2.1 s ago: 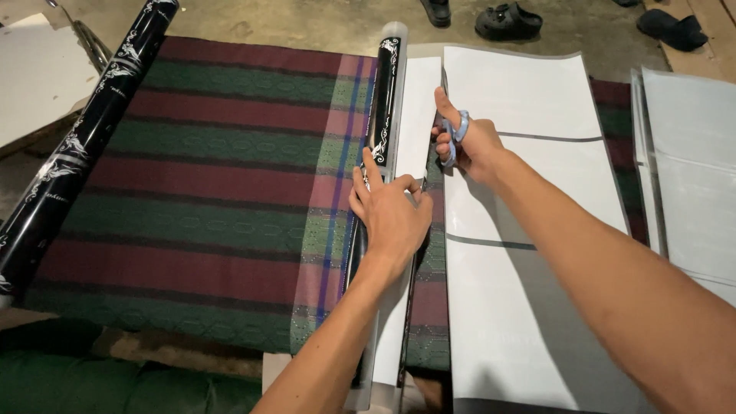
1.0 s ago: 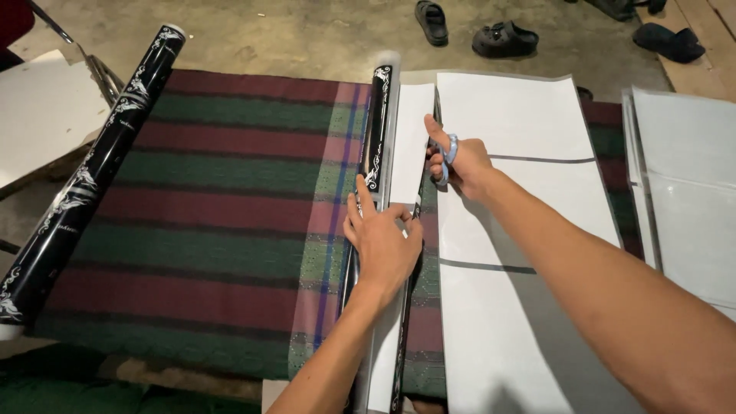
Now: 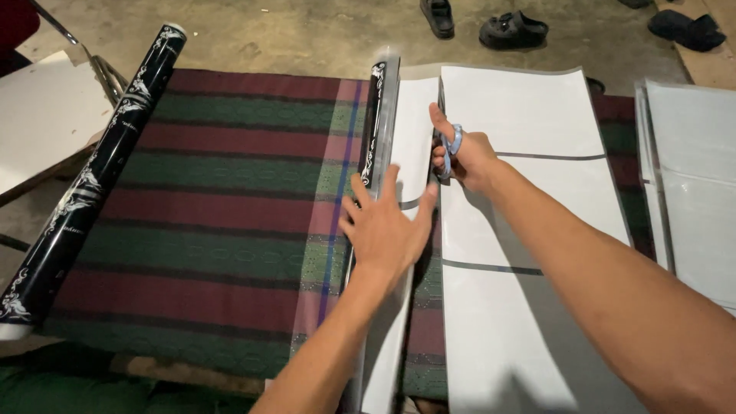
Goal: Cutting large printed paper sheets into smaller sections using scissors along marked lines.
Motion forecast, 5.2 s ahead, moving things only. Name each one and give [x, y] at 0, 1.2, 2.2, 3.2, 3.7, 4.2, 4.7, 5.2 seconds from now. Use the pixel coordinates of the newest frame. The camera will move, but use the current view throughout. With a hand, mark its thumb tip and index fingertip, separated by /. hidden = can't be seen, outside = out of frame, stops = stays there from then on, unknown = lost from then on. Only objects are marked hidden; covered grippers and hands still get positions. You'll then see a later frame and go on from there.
blue-handled scissors: [445, 132] [445, 119] [442, 108] [454, 104] [606, 158] [631, 196] [712, 191] outside
black printed roll with white backing: [362, 230] [372, 226] [370, 219] [370, 216] [360, 223] [351, 229] [360, 209] [360, 209]
white three-panel sheet: [529, 239] [529, 239] [529, 239] [529, 239] [529, 239] [528, 238] [579, 261] outside
left hand: [436, 192]/[395, 172] [426, 156]/[421, 168] [425, 159]/[414, 157] [442, 139]/[421, 150] [389, 177]/[381, 150] [378, 192]/[372, 169] [481, 232]/[479, 198] [690, 221]/[704, 215]
right hand: [427, 106]/[433, 144] [424, 93]/[429, 134] [427, 76]/[434, 115] [425, 98]/[447, 125] [575, 201]/[619, 192] [597, 239]/[643, 231] [669, 237]/[708, 225] outside

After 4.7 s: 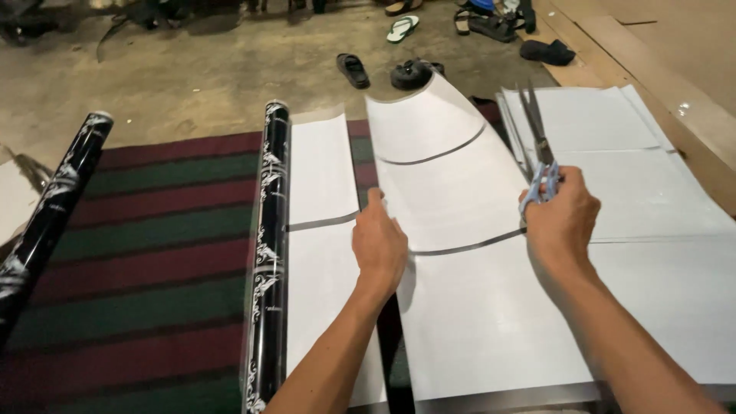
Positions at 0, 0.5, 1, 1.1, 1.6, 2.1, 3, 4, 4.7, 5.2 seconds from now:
blue-handled scissors: [543, 155] [717, 150] outside outside outside [451, 182] [457, 150] [460, 152] [463, 175] [455, 178]
black printed roll with white backing: [270, 255] [270, 255] [270, 255] [270, 255] [270, 255] [268, 249] [303, 206] [316, 162] [318, 150] [321, 149]
white three-panel sheet: [466, 230] [615, 216] [646, 230] [645, 231] [636, 231] [616, 213] stops
left hand: [390, 227]/[382, 200] [533, 180]/[541, 173] [570, 211]/[568, 196] [571, 212]/[567, 197] [562, 212]/[560, 211] [324, 213]/[319, 203] [308, 218]/[289, 189] [331, 232]/[318, 182] [342, 235]/[330, 195] [353, 230]/[349, 216]
right hand: [529, 197]/[550, 181] [681, 192]/[719, 182] [719, 213]/outside [715, 215]/outside outside [436, 217]/[465, 202] [439, 188]/[464, 172] [460, 189]/[469, 175] [453, 210]/[476, 196] [437, 219]/[464, 200]

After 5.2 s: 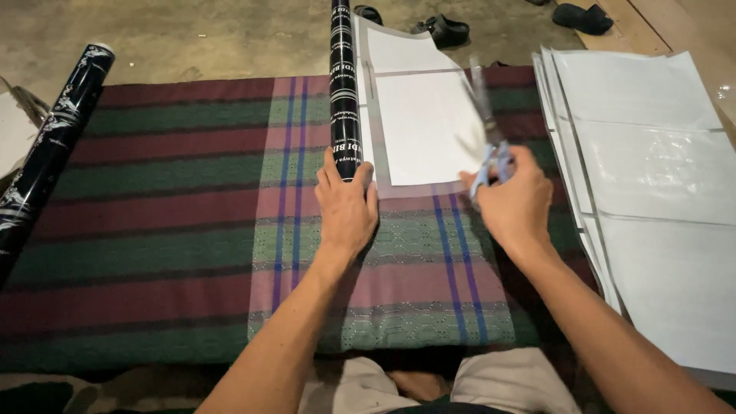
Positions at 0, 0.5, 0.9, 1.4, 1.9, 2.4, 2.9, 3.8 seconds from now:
blue-handled scissors: [490, 136] [418, 238] [422, 260] [414, 270] [404, 260] [398, 247] [396, 248] [394, 229]
black printed roll with white backing: [345, 94] [345, 112] [346, 117] [346, 121] [347, 127] [345, 126] [343, 132] [343, 131]
left hand: [372, 187]/[368, 171] [388, 200]/[371, 175] [387, 197]/[374, 180] [386, 196]/[374, 182] [386, 196]/[374, 182] [384, 194]/[372, 182] [383, 195]/[369, 182] [371, 186]/[367, 184]
right hand: [465, 179]/[496, 161] [401, 237]/[410, 266] [406, 252]/[412, 293] [395, 264]/[404, 304] [382, 254]/[388, 290] [373, 244]/[385, 277] [372, 245]/[384, 278] [371, 221]/[387, 253]

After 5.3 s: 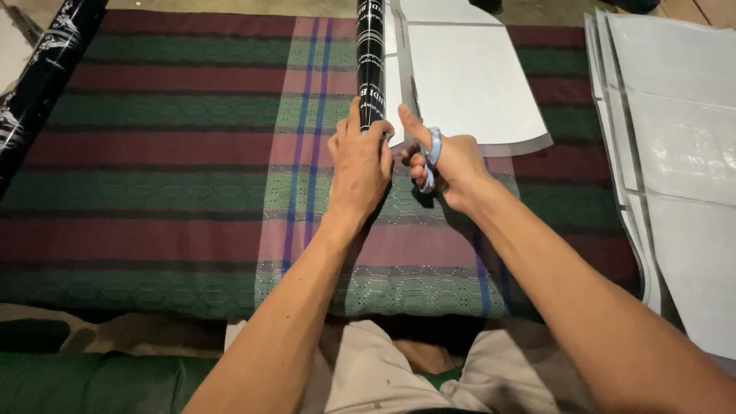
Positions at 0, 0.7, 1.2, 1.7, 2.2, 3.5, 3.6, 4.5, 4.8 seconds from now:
blue-handled scissors: [423, 136] [423, 124] [430, 102] [431, 113] [426, 122] [427, 161] [427, 156] [429, 121] [427, 119]
left hand: [384, 142]/[392, 136] [383, 141]/[390, 133] [382, 144]/[387, 138] [382, 143]/[388, 135] [378, 143]/[387, 133] [388, 145]/[375, 102] stops
right hand: [395, 106]/[403, 151] [395, 100]/[406, 143] [409, 69]/[415, 106] [402, 83]/[412, 136] [402, 93]/[408, 138] [400, 137]/[411, 176] [400, 133]/[411, 174] [403, 97]/[413, 142] [398, 92]/[412, 138]

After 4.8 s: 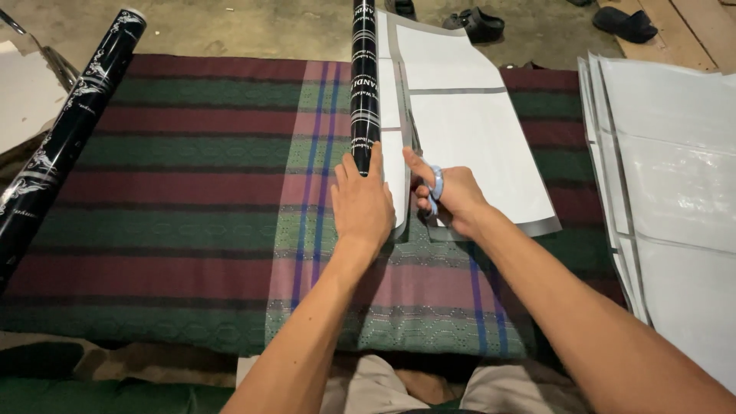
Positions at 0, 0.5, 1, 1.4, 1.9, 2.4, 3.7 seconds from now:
blue-handled scissors: [427, 169] [420, 154] [417, 138] [418, 137] [422, 176] [418, 177] [420, 163]
black printed roll with white backing: [365, 115] [365, 115] [365, 117] [365, 116] [364, 138] [359, 144] [355, 143]
left hand: [383, 187]/[375, 148] [384, 186]/[374, 147] [383, 186]/[375, 147] [382, 186]/[375, 147] [370, 231]/[366, 183] [381, 179]/[376, 153] [355, 187]/[365, 144]
right hand: [400, 146]/[413, 184] [399, 129]/[408, 169] [399, 115]/[412, 152] [397, 114]/[411, 150] [401, 158]/[412, 193] [394, 165]/[410, 202] [400, 142]/[398, 170]

